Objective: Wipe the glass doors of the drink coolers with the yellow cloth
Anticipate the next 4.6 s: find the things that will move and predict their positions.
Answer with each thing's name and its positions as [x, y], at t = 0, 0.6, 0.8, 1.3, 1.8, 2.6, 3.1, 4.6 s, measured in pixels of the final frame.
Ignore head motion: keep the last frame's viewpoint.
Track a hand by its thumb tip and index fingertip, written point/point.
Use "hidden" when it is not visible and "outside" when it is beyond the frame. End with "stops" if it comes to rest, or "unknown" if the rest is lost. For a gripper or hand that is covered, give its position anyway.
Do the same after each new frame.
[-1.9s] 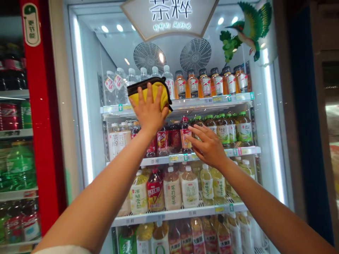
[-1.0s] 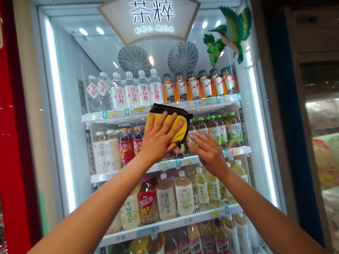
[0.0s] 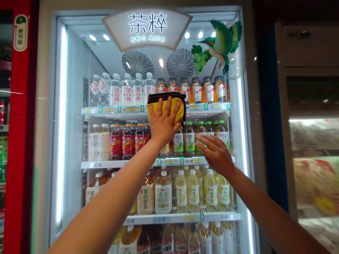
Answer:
yellow cloth with black trim: [167, 109] [177, 115] [186, 121] [206, 120] [224, 125] [230, 101] [241, 114] [244, 96]
left hand: [178, 122]/[179, 103] [188, 128]/[190, 109] [192, 134]/[200, 117] [210, 135]/[221, 119] [231, 141]/[242, 123] [237, 117]/[245, 99] [251, 123]/[242, 101] [207, 127]/[208, 109]
right hand: [203, 148]/[194, 144] [226, 150]/[216, 144] [232, 151]/[222, 145] [238, 152]/[229, 145] [256, 150]/[244, 142] [278, 135]/[265, 124] [260, 113]/[252, 99] [233, 101]/[231, 88]

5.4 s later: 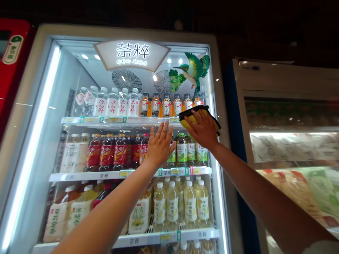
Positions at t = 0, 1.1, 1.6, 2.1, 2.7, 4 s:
yellow cloth with black trim: [199, 121] [176, 120] [168, 118] [159, 119] [152, 118] [119, 132]
left hand: [174, 142]/[173, 127] [146, 141]/[146, 126] [129, 144]/[129, 129] [124, 148]/[124, 132] [108, 143]/[109, 128] [100, 144]/[99, 127]
right hand: [188, 129]/[185, 118] [162, 123]/[163, 113] [155, 119]/[158, 108] [146, 119]/[149, 108] [141, 119]/[143, 108] [106, 136]/[106, 126]

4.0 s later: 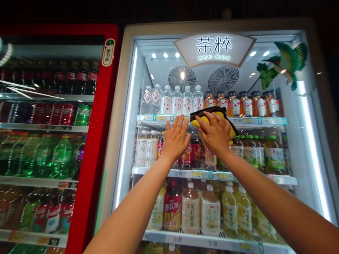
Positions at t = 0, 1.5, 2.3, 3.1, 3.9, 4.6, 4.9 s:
yellow cloth with black trim: [213, 125] [183, 116] [154, 128] [144, 116] [137, 128] [141, 118] [130, 108]
left hand: [189, 135]/[189, 119] [148, 141]/[147, 125] [131, 150]/[130, 133] [128, 156]/[128, 140] [121, 165]/[124, 150] [122, 156]/[121, 140] [122, 151]/[120, 135]
right hand: [199, 128]/[196, 118] [171, 115]/[172, 106] [143, 135]/[140, 124] [133, 118]/[130, 109] [126, 133]/[122, 127] [126, 118]/[126, 109] [117, 110]/[113, 104]

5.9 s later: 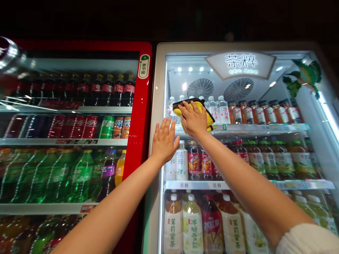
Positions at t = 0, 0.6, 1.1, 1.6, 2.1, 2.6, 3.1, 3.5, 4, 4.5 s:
yellow cloth with black trim: [193, 114] [218, 109] [235, 108] [251, 111] [260, 107] [267, 111] [282, 113] [300, 120] [315, 118] [334, 119]
left hand: [178, 136]/[175, 121] [198, 132]/[196, 117] [202, 131]/[202, 115] [231, 132]/[233, 117] [235, 132]/[236, 118] [252, 132]/[250, 118] [258, 130]/[255, 117] [262, 132]/[263, 117] [279, 133]/[277, 119] [294, 131]/[300, 113]
right hand: [182, 115]/[179, 106] [207, 108]/[204, 99] [224, 109]/[219, 101] [239, 110]/[234, 102] [248, 108]/[242, 99] [256, 113]/[249, 105] [270, 113]/[264, 104] [287, 118]/[283, 108] [301, 116]/[296, 105] [320, 115]/[314, 105]

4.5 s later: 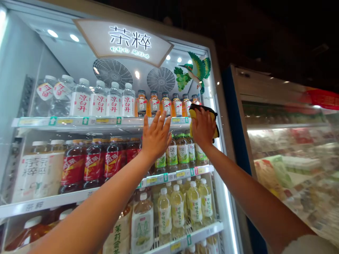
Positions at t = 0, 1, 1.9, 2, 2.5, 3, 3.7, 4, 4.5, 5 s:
yellow cloth with black trim: [204, 121] [221, 120] [215, 108] [211, 110] [206, 115] [191, 114] [156, 112] [151, 111] [111, 115] [75, 136]
left hand: [170, 134]/[173, 116] [193, 138]/[195, 121] [189, 144]/[188, 129] [188, 144]/[187, 130] [182, 146]/[179, 132] [160, 152]/[159, 135] [127, 163]/[126, 144] [106, 161]/[105, 141] [48, 169]/[49, 146] [29, 179]/[29, 152]
right hand: [194, 118]/[194, 108] [212, 119]/[212, 109] [208, 105]/[207, 98] [201, 109]/[200, 101] [196, 112]/[196, 104] [182, 110]/[180, 102] [141, 111]/[140, 100] [138, 113]/[135, 104] [91, 124]/[91, 114] [56, 147]/[50, 133]

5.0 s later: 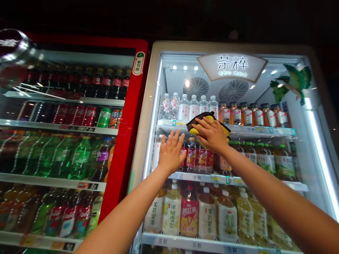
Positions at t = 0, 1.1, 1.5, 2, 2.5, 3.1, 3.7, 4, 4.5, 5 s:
yellow cloth with black trim: [208, 128] [209, 125] [199, 122] [177, 125] [166, 126] [163, 142] [169, 172] [164, 177] [166, 227] outside
left hand: [186, 150]/[184, 135] [184, 152]/[184, 136] [184, 153]/[183, 138] [158, 153]/[161, 140] [146, 157]/[148, 143] [135, 162]/[140, 148] [127, 185]/[136, 166] [125, 198]/[134, 178] [137, 205]/[133, 186] [143, 200]/[135, 191]
right hand: [197, 134]/[193, 125] [196, 128]/[191, 120] [187, 122]/[184, 116] [167, 125]/[164, 118] [155, 128]/[151, 122] [153, 144]/[149, 138] [161, 176]/[156, 166] [154, 181]/[151, 168] [163, 235]/[153, 214] [171, 253]/[163, 227]

